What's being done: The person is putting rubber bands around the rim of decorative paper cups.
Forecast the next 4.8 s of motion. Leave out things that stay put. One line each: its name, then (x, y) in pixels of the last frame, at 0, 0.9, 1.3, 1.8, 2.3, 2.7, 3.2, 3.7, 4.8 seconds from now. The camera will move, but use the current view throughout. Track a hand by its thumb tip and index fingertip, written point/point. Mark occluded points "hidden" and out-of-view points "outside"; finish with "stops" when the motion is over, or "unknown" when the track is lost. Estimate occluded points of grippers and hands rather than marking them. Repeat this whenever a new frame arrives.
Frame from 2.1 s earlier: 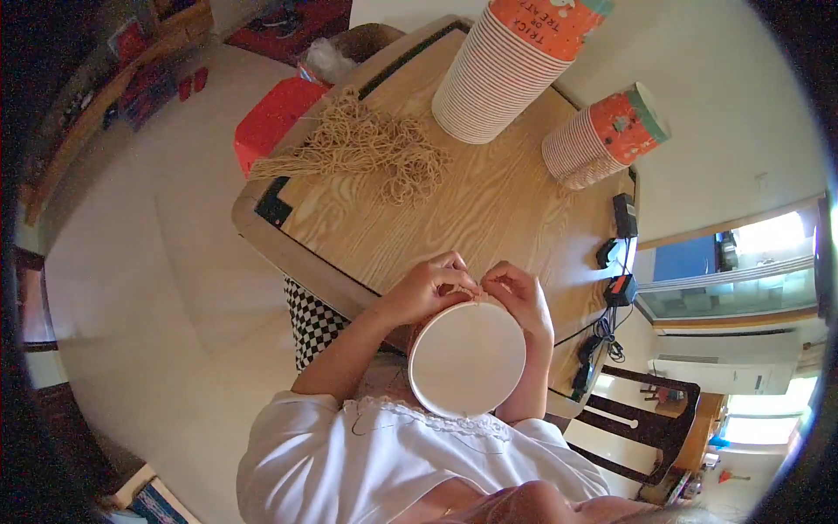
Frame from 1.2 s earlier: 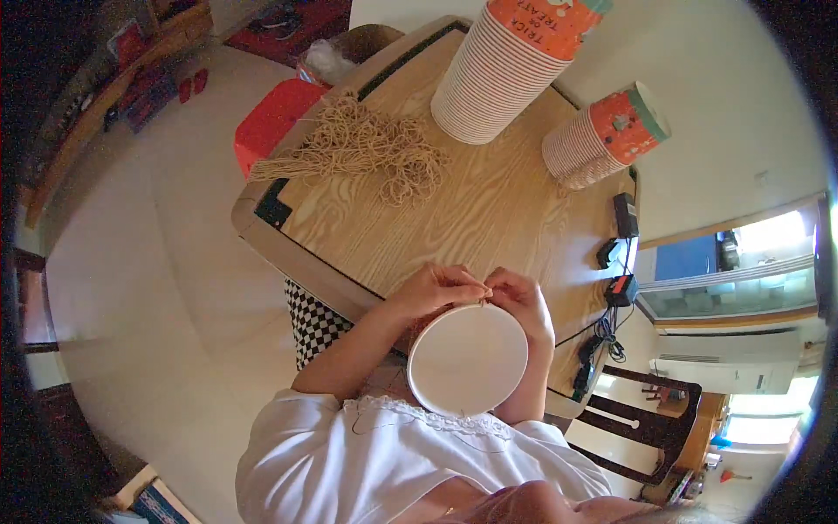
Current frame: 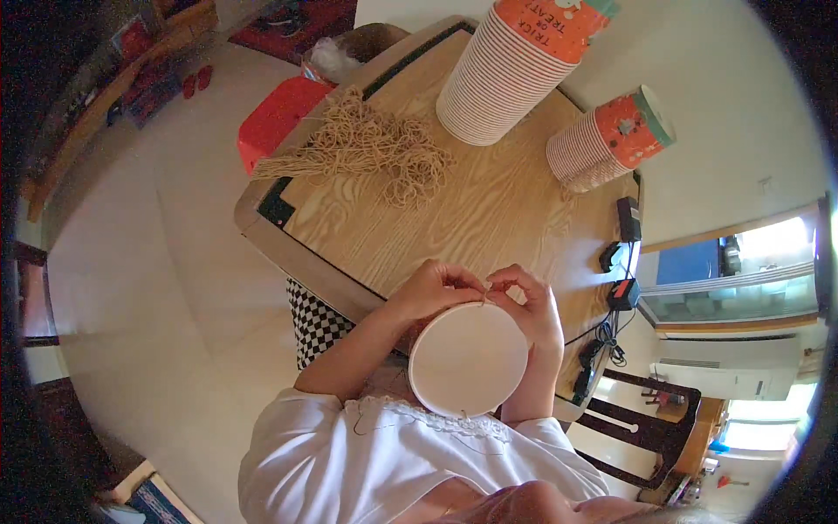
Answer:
short piece of tan twine: (486, 292) (481, 293) (468, 293) stops
left hand: (479, 298)/(481, 294) (473, 290)/(474, 286) (466, 283)/(469, 278) (472, 300)/(473, 291) (469, 303)/(470, 293) (469, 302)/(470, 290) (470, 305)/(472, 294) (461, 294)/(464, 288) (468, 287)/(467, 284)
right hand: (492, 293)/(493, 285) (489, 294)/(491, 291) (490, 295)/(479, 300) (484, 301)/(484, 298) (482, 302)/(487, 294) (478, 298)/(485, 290) (479, 296)/(487, 287) (476, 297)/(481, 288) (473, 295)/(478, 291)

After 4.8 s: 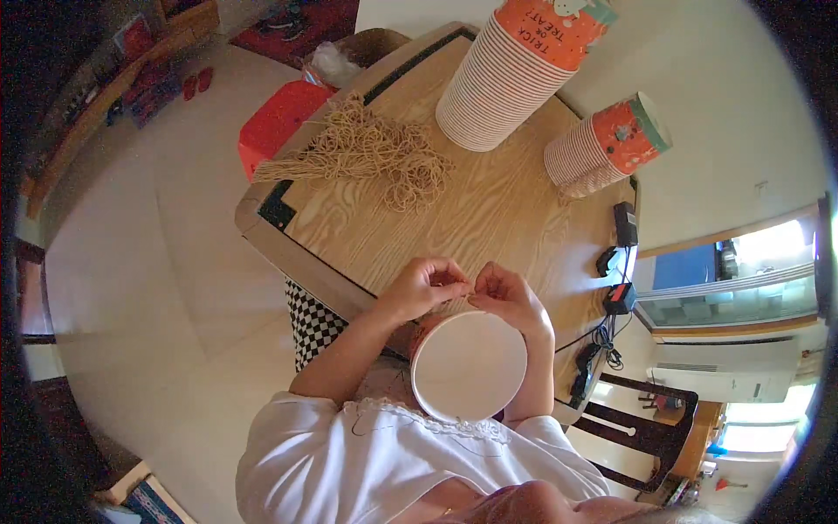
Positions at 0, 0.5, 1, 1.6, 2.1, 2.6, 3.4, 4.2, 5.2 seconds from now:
right hand: (471, 298)/(476, 294) (472, 296)/(470, 299) (475, 290)/(474, 300) (479, 294)/(480, 299) (480, 278)/(475, 288) (473, 281)/(473, 285) (489, 298)/(491, 302) (478, 299)/(482, 292) (478, 313)/(477, 309)

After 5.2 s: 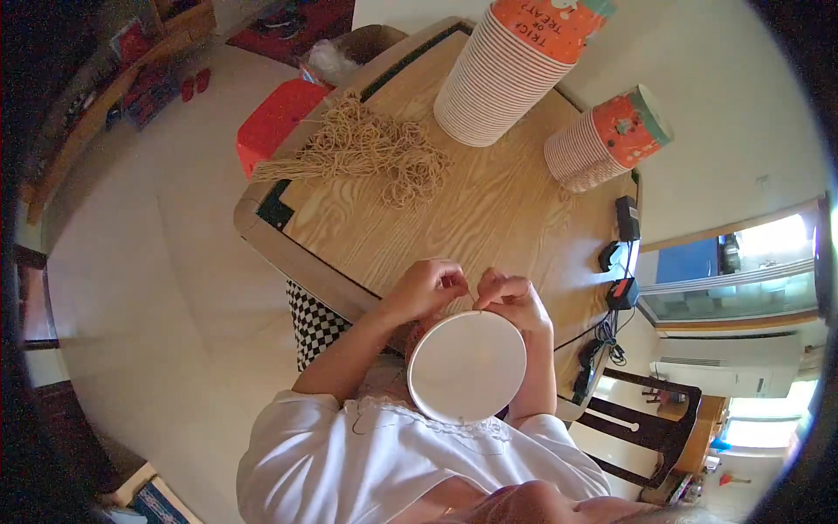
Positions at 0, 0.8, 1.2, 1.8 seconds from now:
orange paper cup with white inside: (466, 364) (453, 323) (445, 323) (464, 301)
left hand: (466, 290)/(459, 286) (471, 335)/(499, 276) (409, 294)/(394, 246) (404, 291)/(425, 259)
right hand: (478, 311)/(477, 306) (446, 380)/(429, 336) (535, 317)/(527, 301) (521, 281)/(517, 266)

